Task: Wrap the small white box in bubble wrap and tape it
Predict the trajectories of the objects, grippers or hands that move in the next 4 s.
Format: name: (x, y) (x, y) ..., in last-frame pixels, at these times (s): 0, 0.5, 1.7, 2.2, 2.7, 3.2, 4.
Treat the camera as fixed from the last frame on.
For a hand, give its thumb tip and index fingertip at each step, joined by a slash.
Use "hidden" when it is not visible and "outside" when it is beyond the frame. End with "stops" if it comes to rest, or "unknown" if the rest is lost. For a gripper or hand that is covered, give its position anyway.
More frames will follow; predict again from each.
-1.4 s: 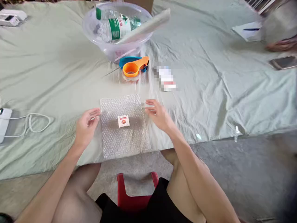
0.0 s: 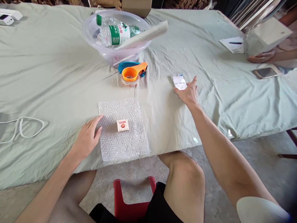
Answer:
left hand: (100, 127)/(102, 117) (105, 133)/(106, 119) (110, 134)/(104, 124) (112, 124)/(106, 132) (110, 119)/(104, 131) (102, 124)/(98, 116) (105, 126)/(112, 118)
right hand: (174, 90)/(195, 76) (170, 93)/(183, 79) (133, 120)/(142, 124) (129, 121)/(132, 121) (125, 123)/(126, 124) (137, 122)/(138, 116) (128, 123)/(130, 108)

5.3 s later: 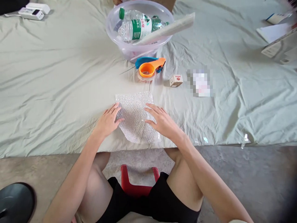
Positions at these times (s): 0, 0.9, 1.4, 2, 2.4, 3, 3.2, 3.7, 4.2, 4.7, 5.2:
small white box with red logo: (176, 81) (176, 81) (176, 81) (175, 84) (160, 106) (138, 119) stops
bubble wrap sheet: (136, 118) (139, 123) (138, 119) (138, 119) (138, 124) (137, 122) (137, 121) (137, 120) (141, 125) (138, 120) (137, 120)
left hand: (121, 118)/(121, 108) (128, 121)/(122, 105) (125, 129)/(122, 105) stops
right hand: (147, 119)/(141, 107) (147, 125)/(146, 103) (147, 127)/(147, 103) (173, 86)/(172, 76) (160, 112)/(159, 98) (141, 123)/(132, 115) (140, 124)/(131, 115) (153, 118)/(157, 113) (149, 115)/(153, 118) (148, 115)/(151, 112) (143, 119)/(137, 119)

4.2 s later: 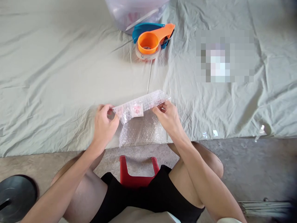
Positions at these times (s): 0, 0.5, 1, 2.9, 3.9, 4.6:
bubble wrap sheet: (140, 118) (136, 112) (135, 111) (138, 111) (137, 118) (137, 123)
left hand: (121, 108)/(117, 110) (124, 105)/(117, 102) (129, 108)/(124, 100) (136, 110)/(141, 113) (138, 112)/(132, 92) (130, 116)/(137, 116)
right hand: (149, 104)/(155, 108) (148, 105)/(153, 100) (143, 110)/(135, 111) (127, 98)/(139, 100) (138, 105)/(132, 104) (151, 123)/(135, 114)

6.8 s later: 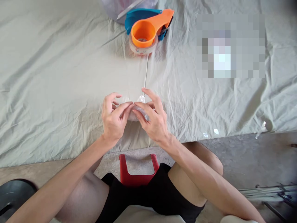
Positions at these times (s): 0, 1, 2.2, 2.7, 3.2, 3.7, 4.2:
strip of clear tape: (205, 134) hidden (206, 143) (208, 141) (214, 138) (246, 111) (134, 97)
left hand: (130, 103)/(132, 104) (139, 119)/(137, 103) (139, 123)/(137, 104) (140, 121)/(137, 104) stops
right hand: (136, 108)/(132, 105) (137, 111)/(135, 96) (209, 149)/(211, 150) (213, 148)/(210, 147) (222, 145)/(218, 147) (259, 110)/(257, 110) (134, 89)/(134, 94)

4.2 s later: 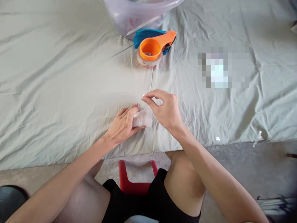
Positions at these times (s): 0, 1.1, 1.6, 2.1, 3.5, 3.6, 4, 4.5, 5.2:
strip of clear tape: (141, 104) (139, 110) (138, 114) hidden hidden hidden (138, 113) (138, 115) (138, 119)
left hand: (146, 126)/(142, 109) (142, 121)/(142, 113) (141, 122)/(143, 117) (142, 121)/(142, 117) (138, 126)/(130, 104) (136, 126)/(133, 104) (130, 122)/(136, 111) (137, 126)/(137, 107) unknown
right hand: (141, 97)/(141, 101) (138, 107)/(138, 109) (129, 109)/(142, 115) (140, 113)/(137, 118) (147, 117)/(137, 108) (145, 119)/(137, 107) (137, 130)/(137, 103) (137, 132)/(135, 105) (234, 104)/(214, 101)

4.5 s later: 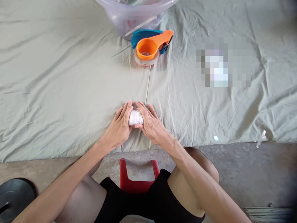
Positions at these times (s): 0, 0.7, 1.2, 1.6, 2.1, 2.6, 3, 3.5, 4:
bubble wrap sheet: (135, 118) (135, 117) (135, 117) (137, 119) (137, 129) (135, 126) (134, 117) stops
strip of clear tape: (136, 113) (135, 117) (135, 117) (136, 118) (138, 122) (136, 121) (137, 124) (141, 125) (140, 120)
right hand: (133, 129)/(132, 104) (232, 101)/(211, 100) (193, 89)/(185, 90) (136, 119)/(136, 106) (138, 113)/(137, 116) (138, 117)/(138, 120) (142, 126)/(142, 130) (147, 127)/(143, 134) (145, 121)/(141, 125)

